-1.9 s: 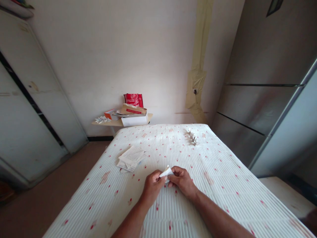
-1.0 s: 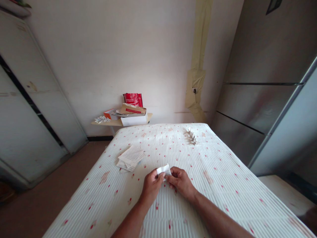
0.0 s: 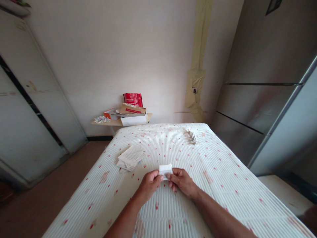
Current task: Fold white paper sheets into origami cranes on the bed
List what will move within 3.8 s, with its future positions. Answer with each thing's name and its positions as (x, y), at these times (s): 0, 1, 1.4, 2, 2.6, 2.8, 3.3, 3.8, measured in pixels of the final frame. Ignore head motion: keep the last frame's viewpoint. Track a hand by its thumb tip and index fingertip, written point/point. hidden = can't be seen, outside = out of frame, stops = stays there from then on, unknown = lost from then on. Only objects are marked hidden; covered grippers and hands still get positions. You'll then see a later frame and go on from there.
small folded white paper: (166, 171) (167, 176) (166, 173) (170, 178) (167, 180) stops
left hand: (163, 176)/(162, 182) (163, 180)/(158, 184) (162, 174)/(158, 180) (164, 182)/(163, 188) (162, 191)/(169, 189) (161, 192)/(169, 187) stops
right hand: (167, 174)/(169, 181) (169, 169)/(171, 177) (170, 169)/(171, 176) (175, 172)/(174, 178) (170, 178)/(167, 178) (172, 176)/(168, 177) (172, 175)/(170, 175) (170, 175)/(169, 173)

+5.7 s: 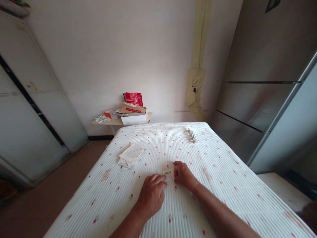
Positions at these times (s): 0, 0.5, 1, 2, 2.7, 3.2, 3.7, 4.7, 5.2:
small folded white paper: (168, 176) (167, 177) (168, 177) (161, 176) (167, 176) (169, 178) (166, 176) stops
left hand: (160, 191)/(168, 189) (160, 191)/(169, 189) (158, 192)/(165, 192) (162, 182)/(160, 166) (161, 182)/(168, 174) (166, 184)/(170, 177) (163, 183)/(165, 173) (162, 183)/(166, 171) (160, 183)/(166, 170)
right hand: (179, 178)/(175, 178) (170, 177)/(166, 174) (172, 173)/(168, 172) (164, 179)/(161, 173) (175, 175)/(170, 171) (178, 182)/(171, 176) (175, 181)/(170, 180) stops

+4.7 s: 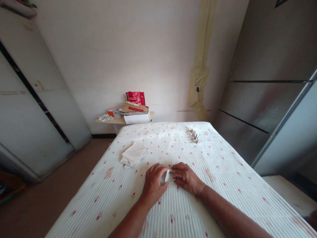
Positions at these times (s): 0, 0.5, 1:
left hand: (164, 183)/(168, 171) (162, 183)/(168, 169) (161, 182)/(167, 182)

